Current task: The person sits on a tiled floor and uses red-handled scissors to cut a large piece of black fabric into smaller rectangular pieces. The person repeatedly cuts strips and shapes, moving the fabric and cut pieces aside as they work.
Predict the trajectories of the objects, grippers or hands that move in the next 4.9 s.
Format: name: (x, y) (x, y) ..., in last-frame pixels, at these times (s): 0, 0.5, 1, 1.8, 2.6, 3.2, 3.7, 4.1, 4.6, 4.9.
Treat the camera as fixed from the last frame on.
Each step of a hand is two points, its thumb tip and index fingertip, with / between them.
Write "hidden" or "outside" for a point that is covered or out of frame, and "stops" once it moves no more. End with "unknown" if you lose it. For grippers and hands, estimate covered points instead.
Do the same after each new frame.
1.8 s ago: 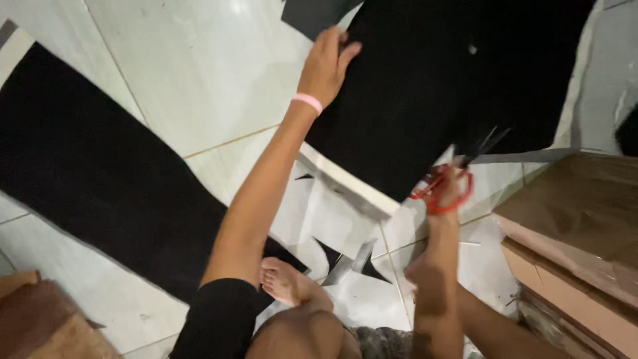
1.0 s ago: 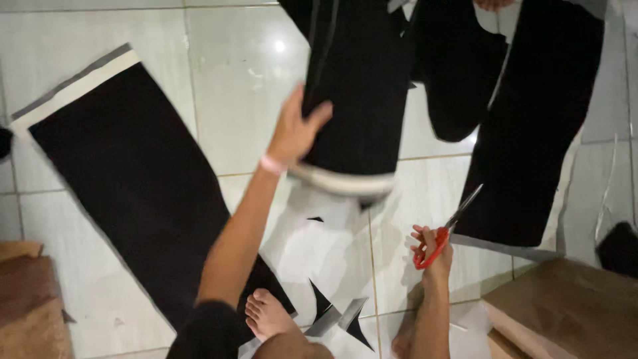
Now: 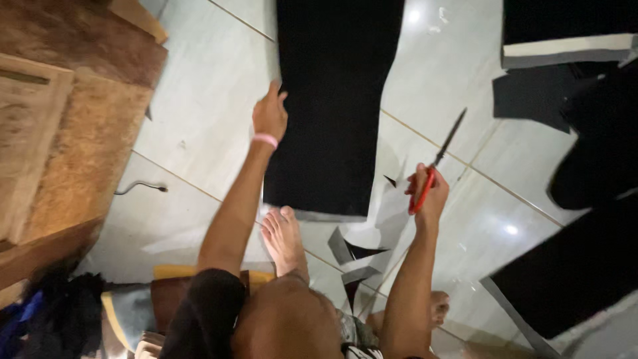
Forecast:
red-handled scissors: (432, 172) (437, 195) (418, 111) (428, 252) (360, 222) (358, 219) (357, 217) (360, 218) (365, 214) (363, 224)
long black fabric panel with white and grey ends: (329, 100) (342, 73) (318, 72) (411, 133) (414, 142) stops
left hand: (279, 97)/(277, 82) (300, 16)/(320, 12) (234, 23)/(255, 11) (349, 186)/(348, 170) (358, 166)/(359, 156) (355, 168)/(356, 156) (352, 170)/(352, 155) (353, 172)/(352, 155) (356, 178)/(355, 161) (340, 190)/(342, 162)
right hand: (421, 166)/(415, 175) (423, 192)/(419, 202) (404, 98)/(400, 111) (418, 243)/(396, 254) (356, 215)/(344, 229) (355, 214)/(345, 229) (352, 214)/(343, 228) (355, 219)/(349, 232) (360, 214)/(356, 227) (358, 225)/(353, 240)

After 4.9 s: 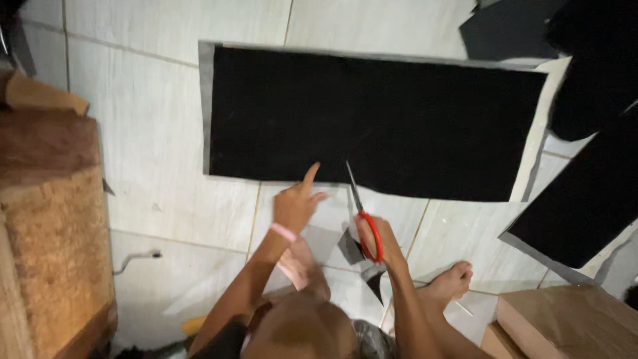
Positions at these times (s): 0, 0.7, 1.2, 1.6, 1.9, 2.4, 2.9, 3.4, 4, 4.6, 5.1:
red-handled scissors: (363, 215) (393, 233) (381, 219) (378, 221) (375, 224) (373, 226) (404, 233) (445, 226) (498, 214) (510, 198) (456, 136)
long black fabric panel with white and grey ends: (371, 122) (424, 153) (394, 156) (393, 166) (392, 165) (393, 165) (374, 163) (407, 163) (461, 138) (391, 155) (349, 76)
left hand: (326, 194)/(316, 167) (351, 202)/(351, 202) (346, 214)/(339, 197) (344, 211)/(341, 202) (344, 212)/(343, 203) (342, 212)/(343, 210) (311, 217)/(318, 211) (335, 240)/(357, 225) (342, 217)/(363, 203) (293, 241)/(323, 228) (319, 224)/(332, 197)
right hand: (358, 218)/(359, 234) (387, 227)/(371, 240) (374, 216)/(364, 225) (372, 216)/(363, 226) (370, 218)/(361, 229) (367, 222)/(358, 231) (393, 217)/(393, 214) (419, 202)/(440, 204) (471, 183)/(484, 174) (496, 164)/(499, 147) (432, 123)/(439, 120)

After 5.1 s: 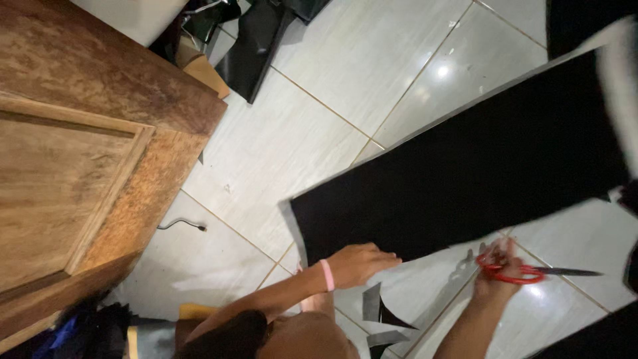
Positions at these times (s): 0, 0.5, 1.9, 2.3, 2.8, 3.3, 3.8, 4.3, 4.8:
red-handled scissors: (528, 271) (504, 289) (492, 244) (489, 245) (476, 228) (472, 277) (423, 311) (471, 347) outside
long black fabric panel with white and grey ends: (469, 170) (448, 177) (448, 177) (448, 177) (448, 177) (443, 182) (459, 210) (480, 255) (522, 250)
left hand: (375, 273)/(403, 258) (341, 184)/(327, 153) (282, 37)/(274, 0) (316, 62)/(314, 14) (354, 189)/(358, 167) (363, 267)/(378, 252) (380, 273)/(390, 265) (474, 217)/(469, 183) (487, 204)/(481, 195)
right hand: (511, 247)/(518, 249) (481, 264)/(485, 263) (477, 235)/(493, 251) (472, 237)/(486, 250) (465, 225)/(480, 232) (476, 270)/(452, 278) (425, 302)/(407, 310) (443, 321)/(461, 329) (492, 352)/outside

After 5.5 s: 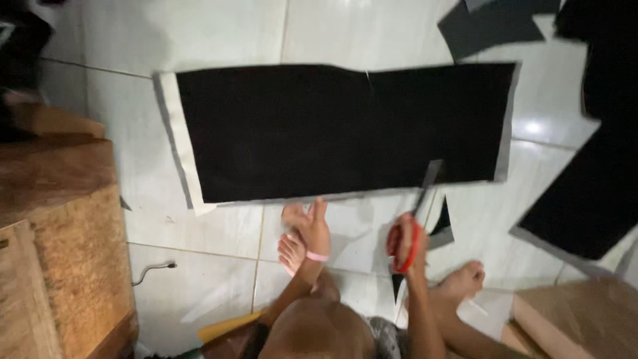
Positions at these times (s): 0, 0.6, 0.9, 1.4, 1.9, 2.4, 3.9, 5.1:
red-handled scissors: (414, 221) (348, 238) (348, 233) (347, 224) (349, 223) (364, 249) (379, 248) (386, 262)
long black fabric panel with white and grey ends: (344, 132) (346, 133) (339, 135) (339, 140) (343, 149) (353, 154) (415, 177) (406, 188)
left hand: (323, 203)/(303, 201) (319, 197)/(315, 187) (320, 199)/(316, 188) (323, 206)/(319, 194) (328, 216)/(324, 201) (313, 227)/(314, 204) (376, 236)/(375, 231) (356, 160)/(346, 144)
right hand: (410, 215)/(396, 235) (342, 238)/(336, 248) (343, 233)/(344, 251) (343, 225)/(347, 244) (343, 224)/(348, 239) (356, 249)/(355, 261) (379, 236)/(368, 249) (380, 250)/(377, 255)

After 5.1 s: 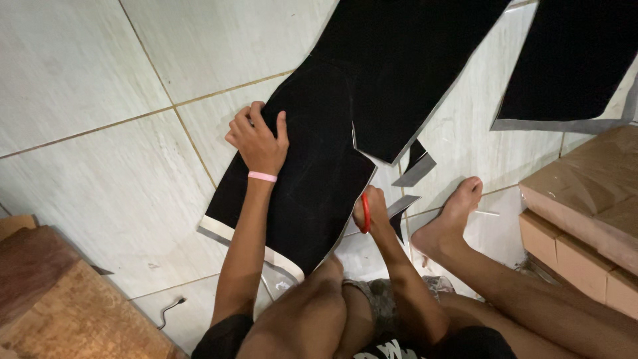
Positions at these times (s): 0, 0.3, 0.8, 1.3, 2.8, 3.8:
red-handled scissors: (364, 204) (367, 194) (367, 190) (367, 187) (361, 135) (345, 65)
long black fabric panel with white and grey ends: (354, 120) (352, 118) (351, 117) (352, 116) (347, 114) (321, 125)
left hand: (283, 114)/(261, 102) (283, 115)/(260, 102) (283, 115)/(262, 102) (283, 114)/(262, 102) (283, 115)/(260, 103) (258, 138)/(242, 127)
right hand: (353, 195)/(353, 200) (359, 188)/(358, 198) (359, 191)/(360, 187) (359, 186)/(363, 186) (356, 139)/(358, 157) (338, 70)/(352, 78)

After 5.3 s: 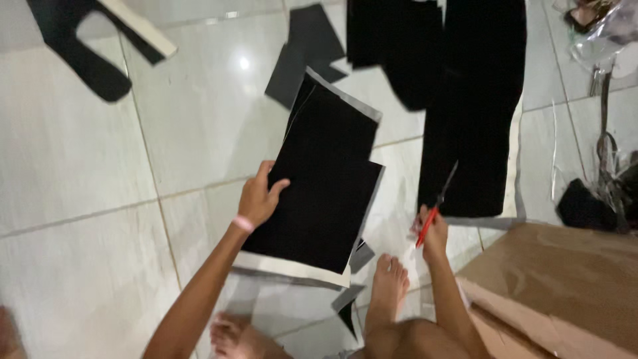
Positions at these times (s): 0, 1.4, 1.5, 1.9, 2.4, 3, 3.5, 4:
red-handled scissors: (435, 211) (456, 195) (451, 206) (426, 204) (435, 261) (408, 282) (405, 282) (404, 278)
long black fabric panel with white and grey ends: (317, 184) (381, 62) (381, 62) hidden hidden hidden hidden hidden
black fabric panel with white side strip: (477, 110) (442, 138) (430, 136) (399, 165) (391, 180) (396, 188) (395, 189) (394, 193)
left hand: (288, 176)/(276, 160) (384, 186)/(384, 170) (350, 175)/(353, 161) (284, 141)/(278, 122) (364, 250)/(345, 246) (382, 243)/(367, 233) (377, 240)/(371, 232) (378, 243)/(372, 235)
right hand: (425, 204)/(422, 211) (442, 191)/(460, 202) (441, 202)/(451, 211) (419, 199)/(425, 212) (427, 261)/(426, 274) (404, 282)/(401, 296) (399, 284)/(405, 298) (402, 288)/(404, 293)

